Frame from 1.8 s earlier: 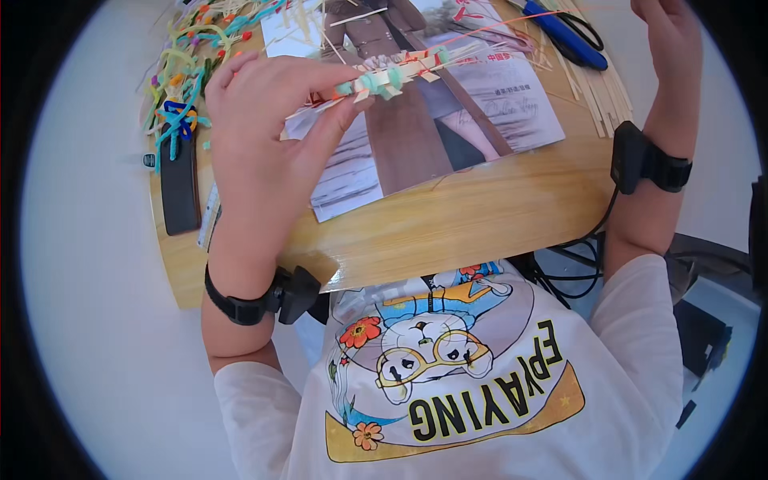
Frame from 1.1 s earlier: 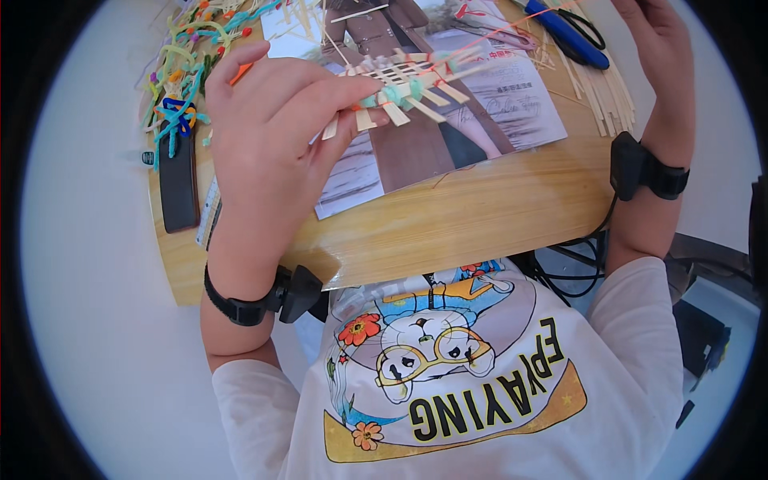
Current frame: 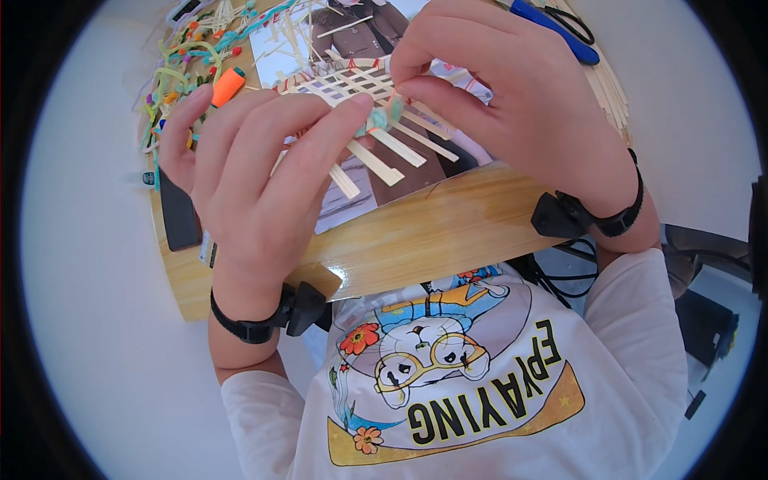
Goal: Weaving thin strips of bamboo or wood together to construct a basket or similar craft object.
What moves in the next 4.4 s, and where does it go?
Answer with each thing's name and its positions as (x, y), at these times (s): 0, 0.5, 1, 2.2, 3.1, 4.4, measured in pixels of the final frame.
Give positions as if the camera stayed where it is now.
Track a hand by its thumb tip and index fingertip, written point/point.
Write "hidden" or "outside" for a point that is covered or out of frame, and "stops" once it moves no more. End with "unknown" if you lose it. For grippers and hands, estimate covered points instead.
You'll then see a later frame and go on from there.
woven bamboo strip lattice: (350, 94) (351, 86) (354, 83) (359, 90) (341, 75) (314, 84)
orange thread: (398, 94) (411, 94) (429, 80) (418, 77) (433, 89) (472, 23)
left hand: (312, 130)/(350, 107) (334, 142)/(370, 120) (338, 139)/(354, 111) (324, 140)/(332, 113) (320, 128)/(329, 95) (275, 89)/(256, 75)
right hand: (416, 115)/(417, 94) (420, 105)/(430, 99) (454, 79)/(441, 70) (452, 66)/(419, 70) (516, 92)/(489, 76) (677, 95)/(657, 59)

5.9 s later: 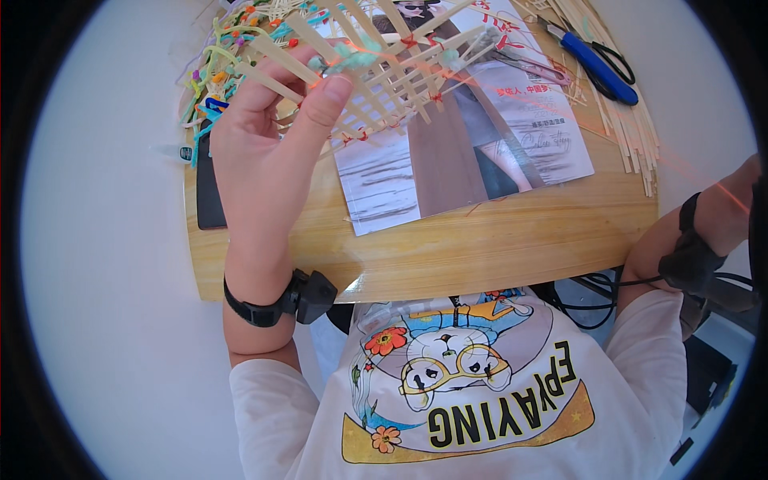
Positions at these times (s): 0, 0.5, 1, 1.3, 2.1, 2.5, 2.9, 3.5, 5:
woven bamboo strip lattice: (370, 74) (354, 67) (346, 54) (353, 53) (377, 77) (377, 78) (392, 83) (387, 80) (384, 90)
orange thread: hidden hidden (521, 150) (486, 123) (499, 218) (493, 215) (490, 168) (420, 149) (404, 94)
left hand: (342, 83)/(321, 67) (330, 73)/(313, 64) (326, 77)/(298, 94) (332, 76)/(309, 84) (351, 106)/(328, 101) (354, 104)/(340, 86) (385, 104)/(358, 85) (375, 104)/(349, 107) (368, 107)/(353, 108)

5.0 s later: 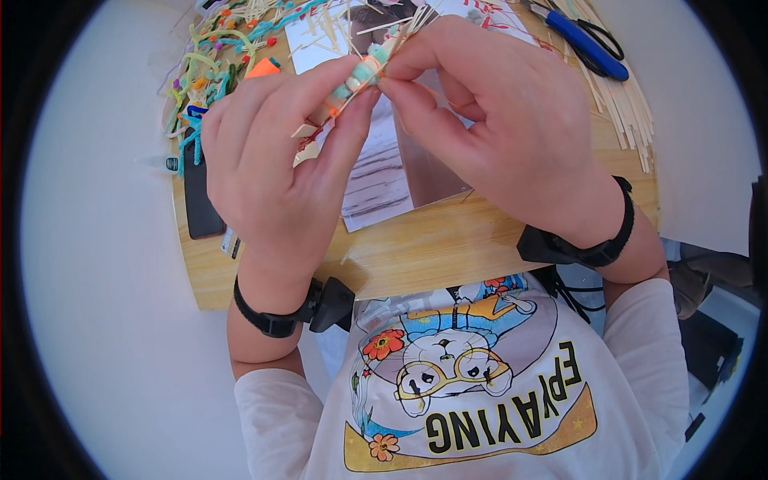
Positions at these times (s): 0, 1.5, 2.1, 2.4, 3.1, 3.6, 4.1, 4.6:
woven bamboo strip lattice: (358, 78) (360, 79) (354, 82) (351, 74) (351, 73) (329, 70) (347, 73) (359, 79)
orange thread: (377, 79) (404, 129) (401, 126) (375, 114) (383, 112) (368, 99) (391, 109) (405, 124)
thread snips with dark blades: (525, 44) (525, 44) (525, 44) (525, 44) (510, 13) (428, 90) (432, 94) (437, 97)
left hand: (343, 97)/(325, 99) (357, 95)/(336, 96) (348, 99)/(326, 77) (323, 103)/(300, 81) (345, 100)/(321, 72) (334, 92)/(308, 68) (350, 96)/(328, 70) (360, 100)/(345, 75)
right hand: (404, 91)/(408, 77) (411, 96)/(407, 83) (445, 84)/(445, 43) (541, 20)/(540, 2) (529, 30)/(519, 17) (492, 116)/(438, 72) (486, 117)/(434, 68) (488, 131)/(440, 81)

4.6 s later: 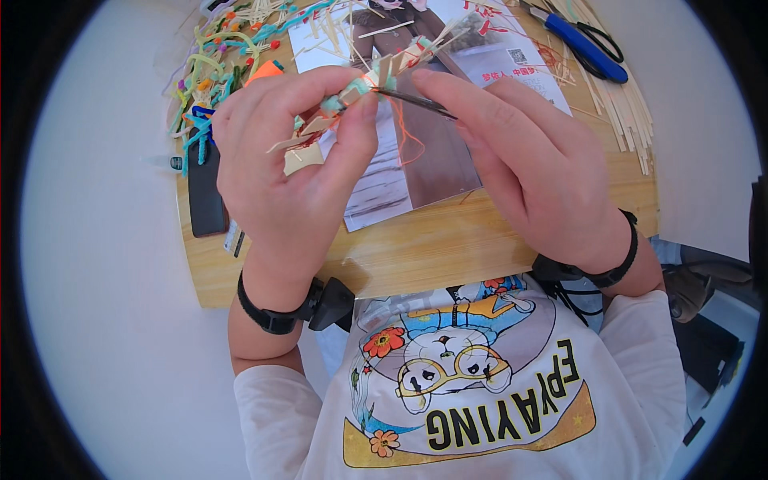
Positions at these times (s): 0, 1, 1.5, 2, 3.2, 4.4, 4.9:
woven bamboo strip lattice: (360, 86) (361, 85) (361, 85) (366, 83) (379, 61) (411, 92) (408, 110)
orange thread: (403, 130) (402, 129) (403, 129) (406, 132) (416, 135) (416, 139) (424, 124)
thread snips with dark blades: (432, 106) (433, 109) (433, 109) (430, 110) (441, 113) (524, 94) (524, 94)
left hand: (361, 105)/(347, 83) (362, 110)/(344, 84) (349, 105)/(332, 87) (353, 109)/(340, 86) (350, 113)/(346, 92) (369, 116)/(347, 87) (375, 117)/(355, 84)
right hand: (483, 136)/(436, 90) (486, 134)/(436, 90) (485, 135)/(438, 91) (481, 137)/(432, 92) (510, 149)/(468, 106) (540, 38)/outside (471, 83)/(469, 74)

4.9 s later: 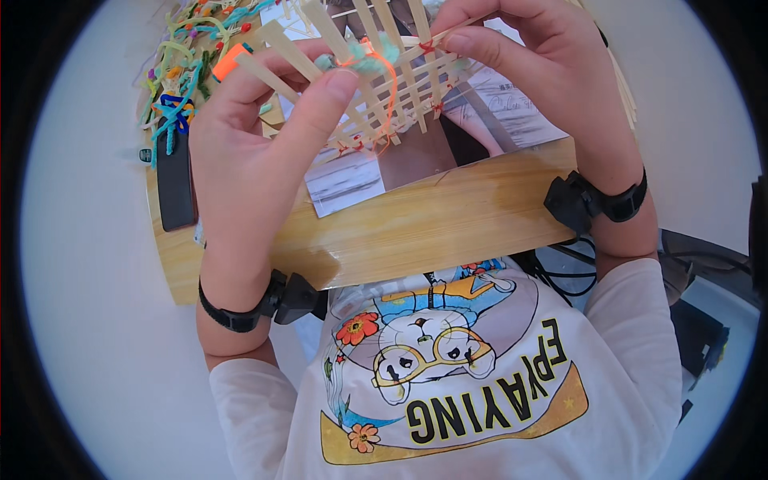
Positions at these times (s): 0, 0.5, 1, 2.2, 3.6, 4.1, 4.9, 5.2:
woven bamboo strip lattice: (374, 78) (294, 33) (302, 33) (312, 35) (308, 23) outside outside outside
orange thread: (392, 94) (308, 57) (342, 62) (364, 81) (361, 69) (368, 63) (371, 52) (396, 49)
thread snips with dark blades: (507, 46) (507, 46) outside outside outside outside (585, 23) outside
left hand: (338, 86)/(318, 53) (247, 64)/(223, 54) (279, 65)/(252, 61) (306, 81)/(272, 51) (300, 63)/(270, 38) (285, 67)/(278, 40) (311, 80)/(316, 67) (329, 78)/(346, 64)
right hand: (445, 47)/(444, 38) (485, 38)/(480, 18) (527, 12)/outside (471, 67)/(428, 29) (472, 84)/(423, 22) (478, 97)/(425, 34) unknown

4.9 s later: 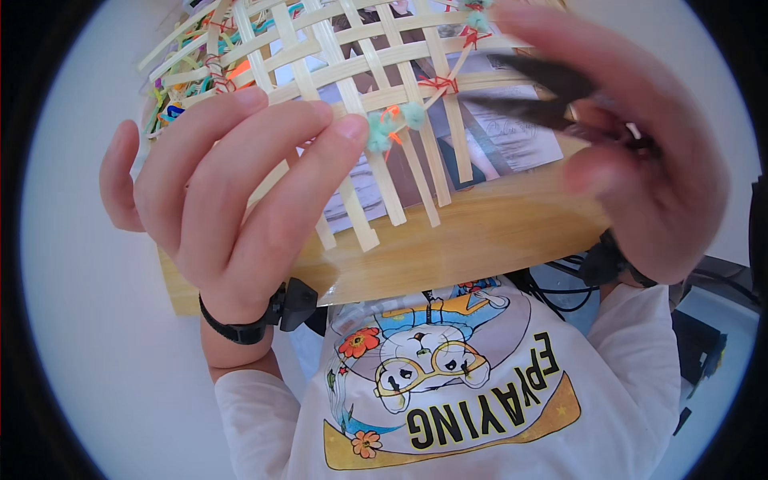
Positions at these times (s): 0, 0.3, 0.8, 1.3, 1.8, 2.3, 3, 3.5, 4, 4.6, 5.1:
woven bamboo strip lattice: (336, 58) (354, 61) (369, 71) (380, 75) (397, 80) (402, 83) (399, 93) (409, 131) (424, 140) (406, 113) (404, 132)
orange thread: (394, 122) (413, 118) (424, 138) (430, 133) (434, 142) (447, 155) (449, 171) (451, 204) (476, 130) (466, 74) (484, 76)
thread snips with dark blades: (570, 106) (518, 119) (516, 125) (518, 73) (502, 49) hidden hidden hidden (501, 104) stops
left hand: (341, 143)/(348, 137) (355, 139)/(372, 132) (369, 146)/(391, 146) (363, 145)/(390, 143) (369, 149)/(400, 147) (392, 162)/(419, 159) (392, 169)/(412, 165) (388, 186)/(400, 180) (378, 177)/(400, 167) (357, 141)/(346, 130) (363, 153)/(338, 135)
right hand: (655, 88)/(642, 15) (548, 122)/(509, 53) (519, 143)/(461, 93) (494, 91)/(466, 25) (505, 60)/(500, 41) (468, 148)/(446, 131) (465, 159)/(444, 147) (477, 198)/(459, 184) (524, 25)/(510, 44) (548, 21)/(547, 20) (551, 49)/(543, 51)

